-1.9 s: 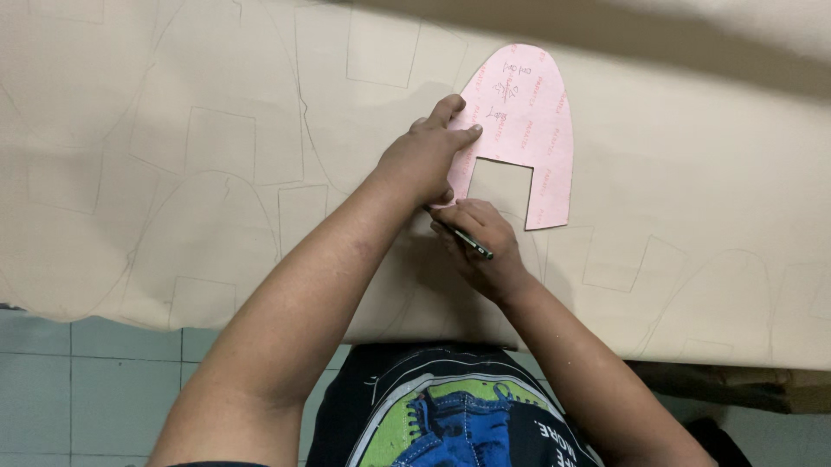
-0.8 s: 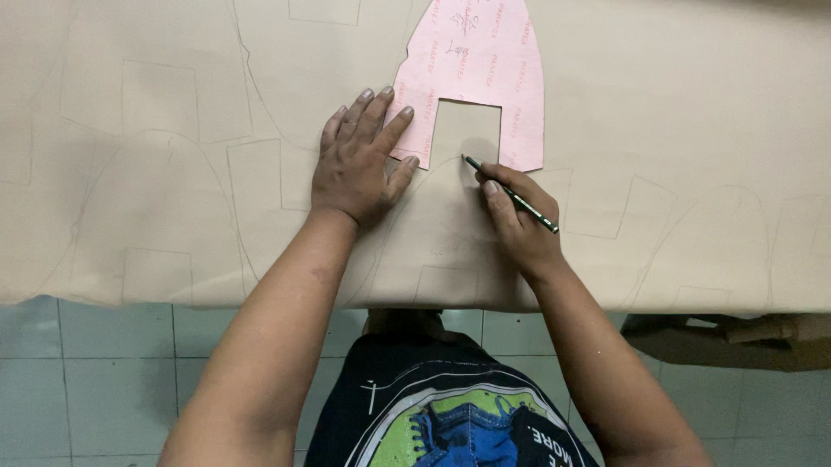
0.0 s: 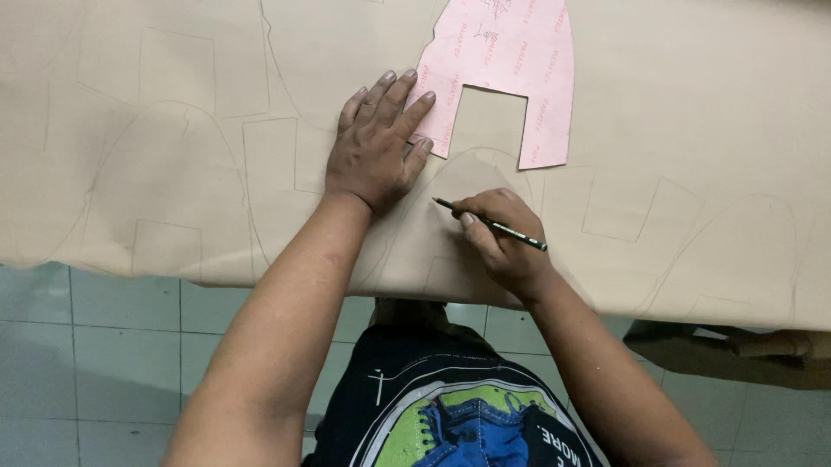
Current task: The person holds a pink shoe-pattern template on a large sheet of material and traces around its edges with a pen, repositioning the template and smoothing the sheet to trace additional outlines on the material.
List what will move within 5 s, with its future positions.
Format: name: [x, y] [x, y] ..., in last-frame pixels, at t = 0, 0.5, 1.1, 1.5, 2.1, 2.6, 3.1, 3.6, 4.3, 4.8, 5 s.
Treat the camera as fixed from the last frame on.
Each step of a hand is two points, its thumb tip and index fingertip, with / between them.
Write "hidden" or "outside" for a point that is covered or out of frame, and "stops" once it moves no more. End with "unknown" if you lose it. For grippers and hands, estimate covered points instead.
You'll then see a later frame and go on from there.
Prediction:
pink shoe-pattern template: [501, 58] [501, 58] [501, 58] [501, 58] [501, 58] [501, 58] [501, 58] [502, 58] [682, 114] [635, 88] [628, 92]
dark green pencil: [492, 224] [561, 225] [570, 238] [580, 247] [510, 254] [516, 200] [555, 146] [597, 89] [812, 115] [764, 58] [758, 53]
left hand: [427, 144]/[429, 98] [431, 150]/[427, 97] [429, 150]/[424, 100] [430, 152]/[425, 99] [428, 152]/[424, 97] [432, 152]/[426, 97] [434, 152]/[428, 96] [433, 152]/[422, 87] [402, 121]/[401, 83] [561, 86]/[564, 19] [562, 67]/[575, 14]
right hand: [466, 217]/[457, 203] [538, 211]/[530, 199] [544, 219]/[538, 210] [555, 235]/[549, 220] [492, 239]/[488, 226] [492, 191]/[493, 170] [496, 203]/[483, 189] [556, 95]/[566, 93] [762, 121]/[810, 91] [712, 75]/[735, 51] [701, 78]/[727, 57]

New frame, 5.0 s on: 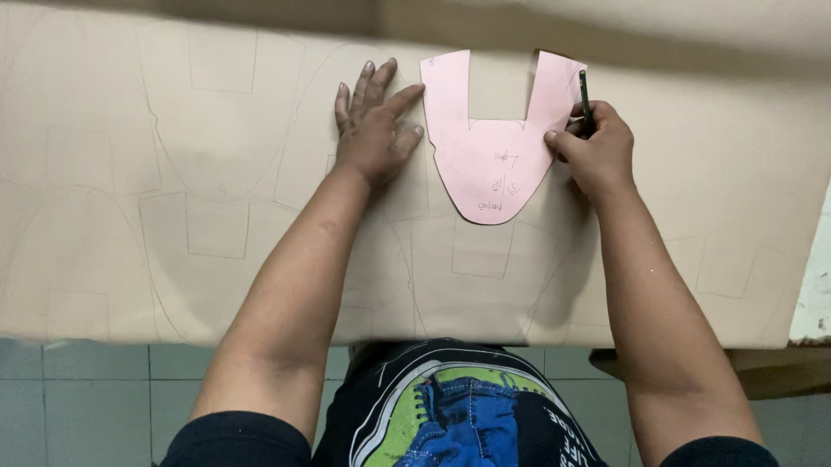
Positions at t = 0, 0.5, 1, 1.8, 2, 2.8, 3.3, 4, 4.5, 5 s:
dark green pencil: [587, 109] [586, 108] [591, 106] [584, 107] [585, 104] [585, 102] [586, 101] [574, 108] [560, 51] outside
left hand: [422, 130]/[427, 85] [434, 115]/[425, 50] [435, 116]/[433, 54] [433, 118]/[430, 56] [436, 127]/[432, 56] [440, 121]/[434, 49] [438, 122]/[434, 51] [449, 122]/[465, 113] [481, 192]/[475, 153] [484, 175]/[498, 113]
right hand: [546, 131]/[566, 112] [548, 133]/[571, 116] [555, 131]/[574, 115] [553, 133]/[573, 113] [553, 131]/[573, 109] [553, 126]/[572, 106] [553, 126]/[573, 106] [551, 135]/[585, 78] [547, 67]/[537, 61] outside

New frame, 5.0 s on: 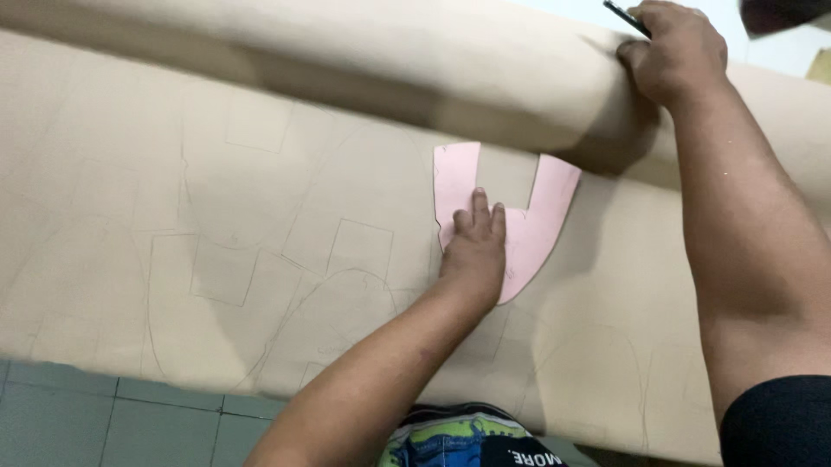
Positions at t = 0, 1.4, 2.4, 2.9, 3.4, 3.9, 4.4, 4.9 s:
dark green pencil: [630, 19] outside [478, 232] [449, 236] [442, 139] [460, 113] [521, 133] [555, 186]
large beige sheet of material: [343, 221] [337, 217] [360, 221] stops
left hand: [479, 257]/[499, 202] [455, 247]/[520, 185] [502, 305]/[495, 273] [502, 293]/[505, 267] [474, 229]/[465, 174] [460, 239]/[477, 184] [483, 281]/[462, 200] [479, 250]/[485, 208]
right hand: [619, 48]/[628, 14] outside [467, 248]/[470, 245] [439, 249]/[453, 245] [419, 148]/[432, 148] [433, 116]/[441, 119] [497, 131]/[498, 132] [537, 190]/[546, 193]

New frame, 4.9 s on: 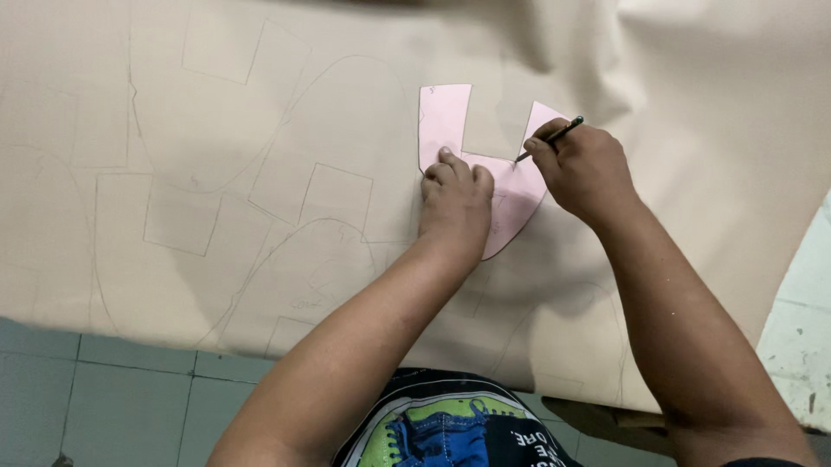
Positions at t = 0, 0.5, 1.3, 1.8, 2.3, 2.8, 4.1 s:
pink shoe-pattern template: [486, 179] [486, 179] [486, 179] [486, 179] [486, 179] [484, 180] [594, 205]
dark green pencil: [549, 140] [574, 74] [609, 162] [504, 295] [450, 200] [577, 129] [679, 265]
left hand: [465, 209]/[473, 165] [460, 211]/[519, 163] [467, 209]/[521, 163] [456, 229]/[454, 182] [437, 174]/[449, 159] [442, 200]/[440, 134] [501, 277]/[500, 228]
right hand: [531, 143]/[539, 148] [549, 69]/[554, 74] [588, 154]/[592, 152] [484, 288]/[492, 282] [427, 193]/[434, 188] [544, 138]/[584, 89] [653, 264]/[677, 250]

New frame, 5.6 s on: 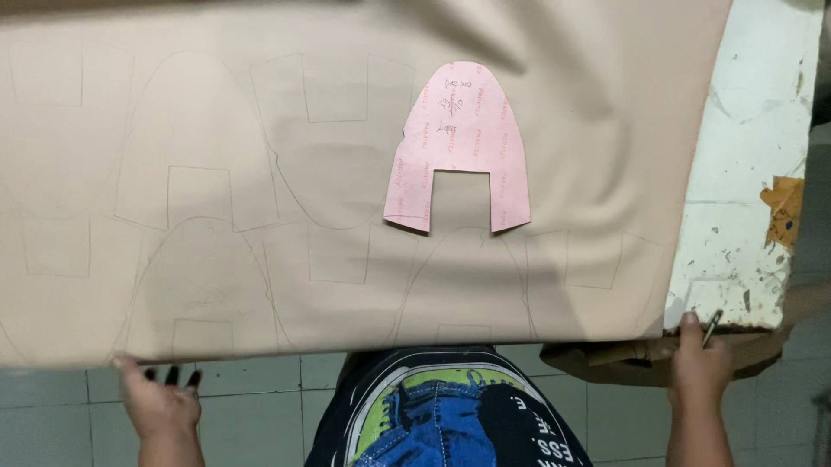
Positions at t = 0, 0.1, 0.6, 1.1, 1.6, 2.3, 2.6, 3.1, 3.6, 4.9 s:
pink shoe-pattern template: [461, 141] [461, 141] [461, 141] [461, 141] [461, 141] [452, 147] [453, 149] [453, 150] [452, 156] [452, 157]
dark green pencil: [710, 330] [697, 345] [657, 358] [686, 358] [680, 315] [539, 197] [542, 188] [529, 190] [537, 190] [538, 210]
large beige sheet of material: [314, 174] [313, 173] [318, 173] [310, 183] [308, 181] [294, 178] stops
left hand: [111, 359]/[129, 362] [100, 359]/[147, 331] [136, 340]/[149, 334] [108, 370]/[120, 372] [300, 263]/[260, 235] [388, 231]/[382, 191] [382, 230]/[382, 193] [377, 230]/[384, 201] [377, 235]/[382, 204] [376, 236]/[382, 208]
right hand: [690, 310]/[684, 325] [680, 326]/[662, 337] [638, 324]/[636, 322] [642, 344]/[644, 359] [643, 305]/[651, 299] [503, 214]/[515, 207] [515, 202]/[525, 190] [492, 211]/[530, 187] [497, 215]/[524, 199] [509, 241]/[525, 193]

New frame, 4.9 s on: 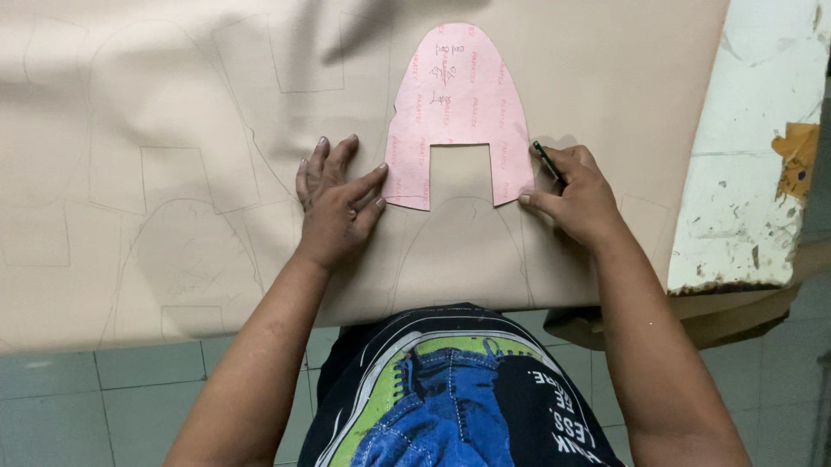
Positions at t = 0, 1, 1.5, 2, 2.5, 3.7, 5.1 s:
right hand: [522, 201]/[536, 149] [542, 187]/[535, 149] [522, 196]/[538, 150] [518, 201]/[537, 149] [517, 197]/[539, 147] stops

